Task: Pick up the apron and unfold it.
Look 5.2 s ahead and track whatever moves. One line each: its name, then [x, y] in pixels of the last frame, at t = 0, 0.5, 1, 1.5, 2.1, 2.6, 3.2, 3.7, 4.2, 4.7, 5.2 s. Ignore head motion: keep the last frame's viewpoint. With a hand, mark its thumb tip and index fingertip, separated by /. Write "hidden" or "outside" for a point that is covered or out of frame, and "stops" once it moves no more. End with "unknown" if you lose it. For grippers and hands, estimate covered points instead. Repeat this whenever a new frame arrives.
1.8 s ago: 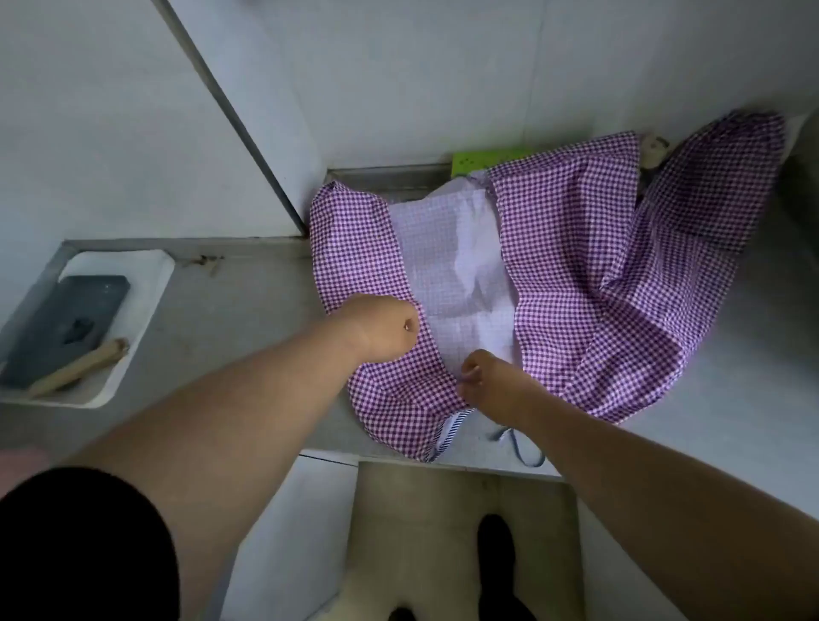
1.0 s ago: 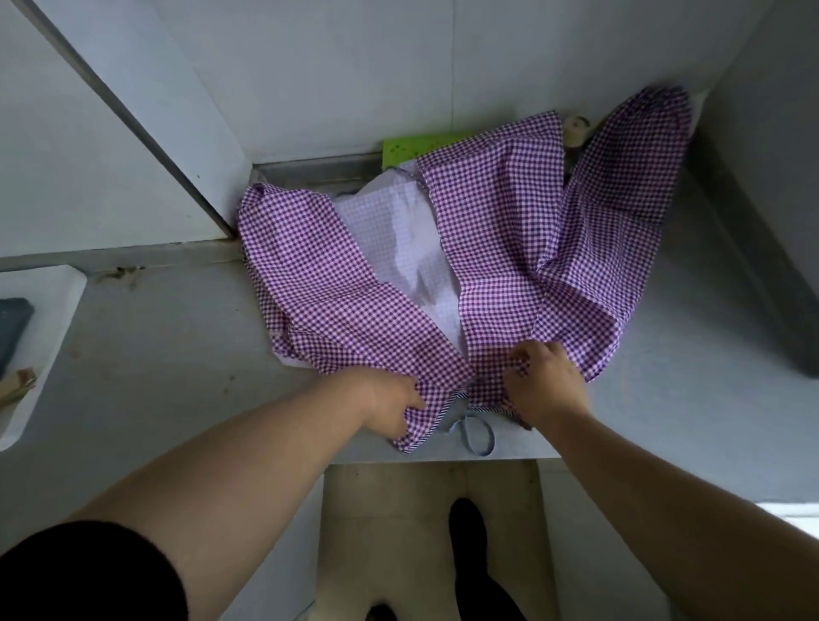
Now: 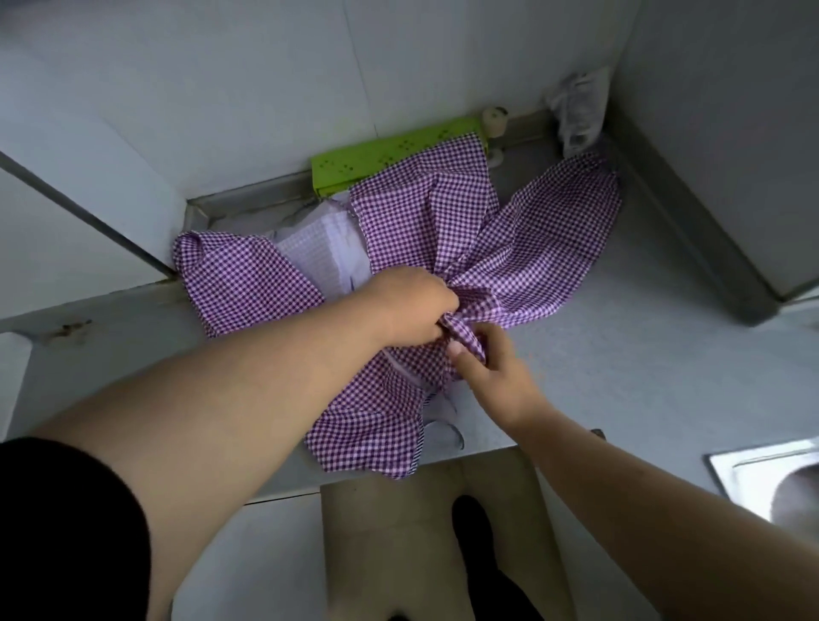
purple checkered long-sleeved apron: [412, 256] [395, 280] [270, 365] outside hidden hidden outside outside outside outside outside
left hand: [442, 324]/[438, 318] [377, 288]/[356, 308] [187, 274]/[168, 327] unknown
right hand: [450, 346]/[459, 330] [418, 394]/[415, 394] [414, 337]/[411, 334] unknown

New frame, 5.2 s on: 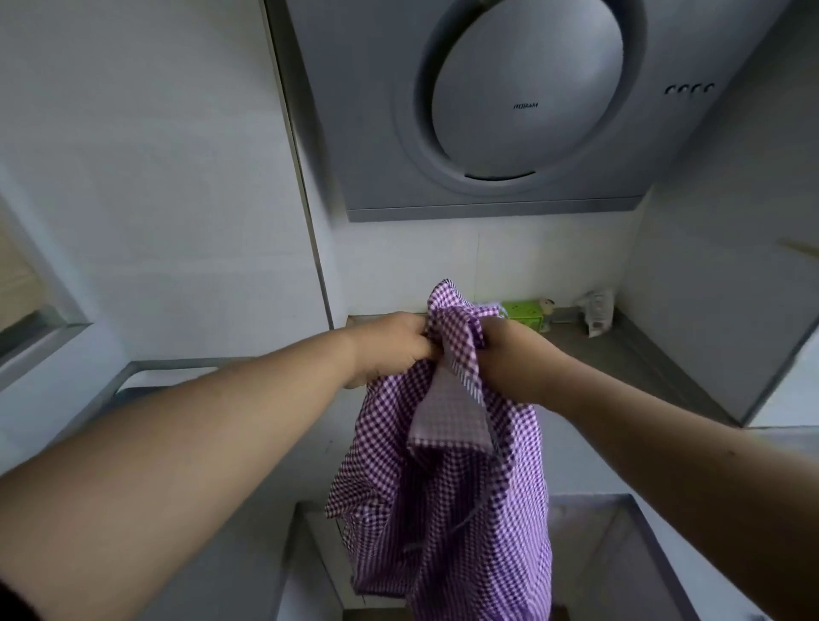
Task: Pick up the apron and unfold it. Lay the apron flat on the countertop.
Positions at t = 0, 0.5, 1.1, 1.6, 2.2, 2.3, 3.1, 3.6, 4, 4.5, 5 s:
purple checkered long-sleeved apron: [454, 467] [418, 488] [437, 473] [483, 475] [490, 396] [490, 396] [491, 422] [492, 419] [488, 415] [480, 405] [470, 417]
left hand: [450, 355]/[459, 349] [453, 361]/[442, 361] [420, 359]/[419, 362] [387, 358]/[396, 362] [422, 300]/[425, 299] [429, 300]/[431, 300] [446, 430]/[454, 395] [445, 433]/[457, 396] [447, 435]/[457, 397] [449, 433]/[459, 396] [399, 422]/[389, 381]
right hand: [459, 349]/[469, 355] [442, 373]/[444, 376] [541, 370]/[540, 369] [577, 352]/[590, 377] [561, 297]/[575, 319] [563, 304]/[574, 317] [533, 385]/[516, 366] [496, 346]/[497, 332] [513, 449]/[490, 442] [475, 435]/[471, 429] [468, 437]/[453, 405]

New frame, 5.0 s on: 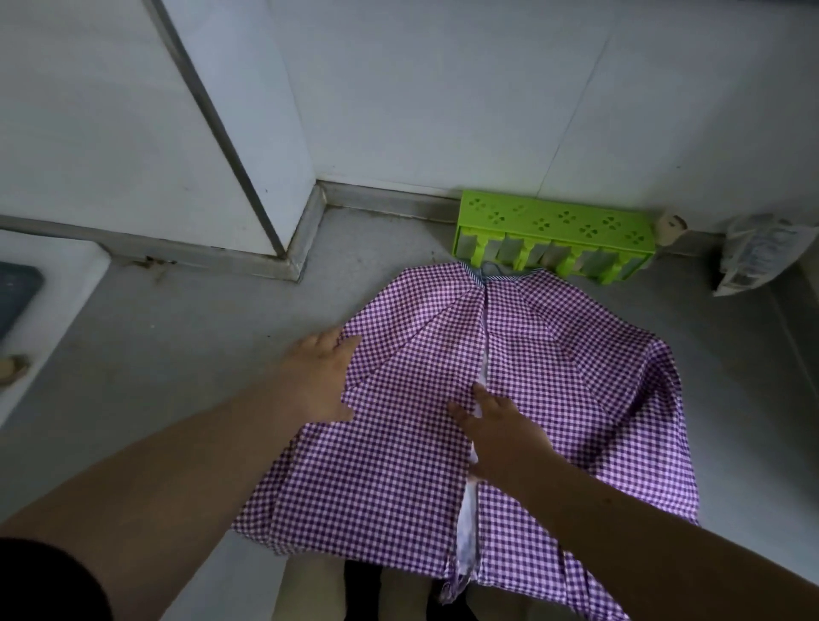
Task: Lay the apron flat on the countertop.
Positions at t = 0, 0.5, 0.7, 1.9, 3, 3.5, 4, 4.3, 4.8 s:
purple checkered long-sleeved apron: [473, 429] [445, 424] [436, 426] [439, 408] [432, 412] [432, 413] [429, 419] [442, 421] [459, 419]
left hand: [356, 412]/[355, 330] [283, 356]/[282, 358] [300, 354]/[291, 343] [306, 385]/[293, 374] [334, 415]/[328, 364] [348, 459]/[350, 366] [457, 469]/[487, 414] [484, 455]/[480, 402] [508, 445]/[525, 396]
right hand: [462, 462]/[450, 395] [458, 461]/[448, 390] [449, 457]/[448, 385] [451, 448]/[449, 388] [452, 526]/[442, 495] [476, 503]/[462, 495] [505, 497]/[500, 445] [639, 473]/[683, 448] [630, 476]/[635, 473]

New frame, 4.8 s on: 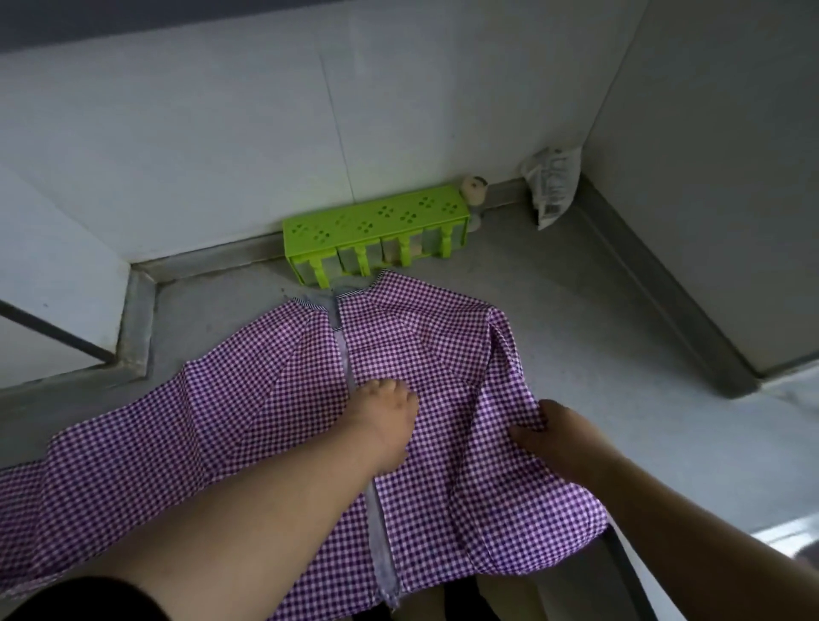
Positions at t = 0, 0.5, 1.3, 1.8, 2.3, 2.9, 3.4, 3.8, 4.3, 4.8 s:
purple checkered long-sleeved apron: [352, 442] [372, 437] [382, 404] [382, 397] [394, 392] [389, 397] [381, 421] [379, 434] [373, 432] [363, 433]
left hand: [405, 444]/[408, 391] [467, 415]/[466, 361] [498, 389]/[494, 347] [496, 401]/[497, 349] [494, 407]/[493, 349] [495, 409]/[475, 327] [410, 416]/[392, 350] [372, 463]/[345, 379] [348, 484]/[338, 390] [354, 479]/[336, 386]
right hand: [513, 423]/[523, 415] [552, 371]/[523, 361] [609, 357]/[628, 356] [677, 341]/[696, 399] [613, 325]/[621, 273] [685, 371]/[686, 383] [497, 411]/[506, 341] [451, 401]/[429, 371] [399, 512]/[398, 512] [380, 507]/[374, 510]

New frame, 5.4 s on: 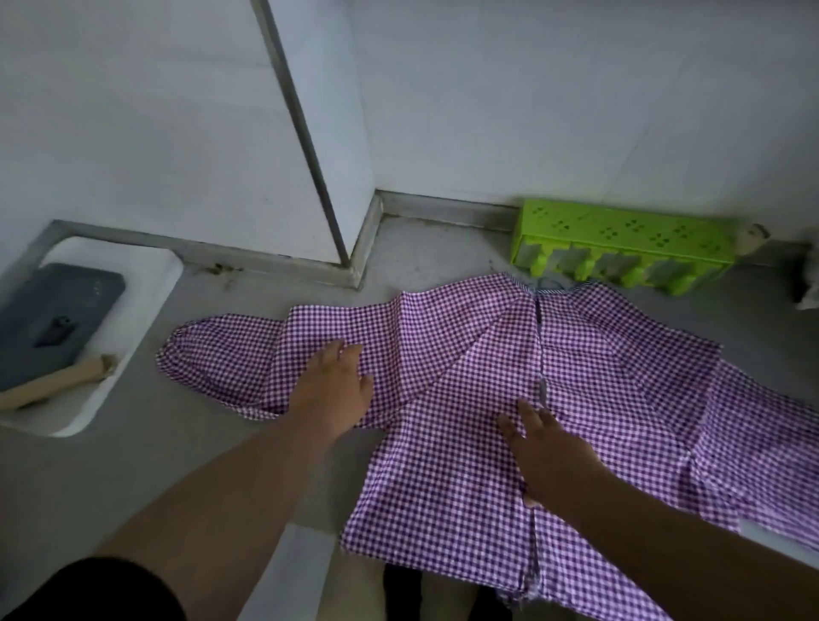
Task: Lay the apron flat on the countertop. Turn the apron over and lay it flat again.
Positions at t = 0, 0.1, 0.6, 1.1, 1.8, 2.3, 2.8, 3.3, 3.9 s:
purple checkered long-sleeved apron: [518, 416] [513, 413] [489, 408] [490, 415] [496, 422] [508, 420] [519, 417] [535, 451] [539, 451]
left hand: [370, 375]/[356, 345] [336, 383]/[322, 352] [274, 411]/[235, 387] [380, 429]/[369, 376] [413, 456]/[410, 365] [460, 374]/[445, 348] [465, 337]/[436, 281] [482, 339]/[452, 338] [474, 324]/[471, 323]
right hand: [518, 487]/[500, 403] [516, 488]/[500, 402] [505, 488]/[493, 399] [502, 492]/[484, 404] [517, 448]/[527, 390] [558, 441]/[538, 409] [635, 372]/[655, 326] [637, 385]/[645, 389] [685, 343]/[677, 350]

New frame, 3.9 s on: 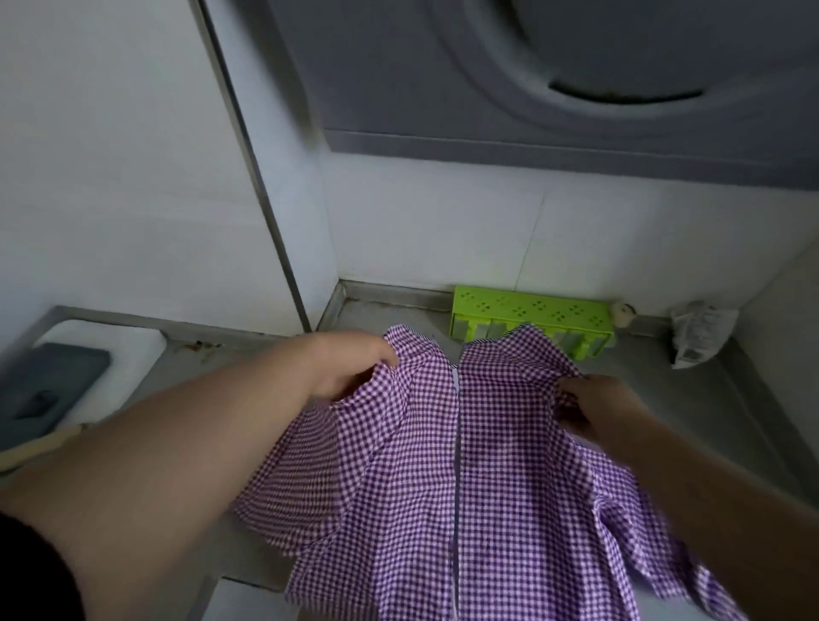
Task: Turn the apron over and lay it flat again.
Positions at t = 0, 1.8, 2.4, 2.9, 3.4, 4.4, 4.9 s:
purple checkered long-sleeved apron: [454, 480] outside outside outside outside [363, 619] [540, 513]
right hand: [559, 388]/[556, 395] outside/[505, 410] [779, 554]/[749, 563] outside outside [711, 573]/[679, 549] [772, 426]/[771, 427]

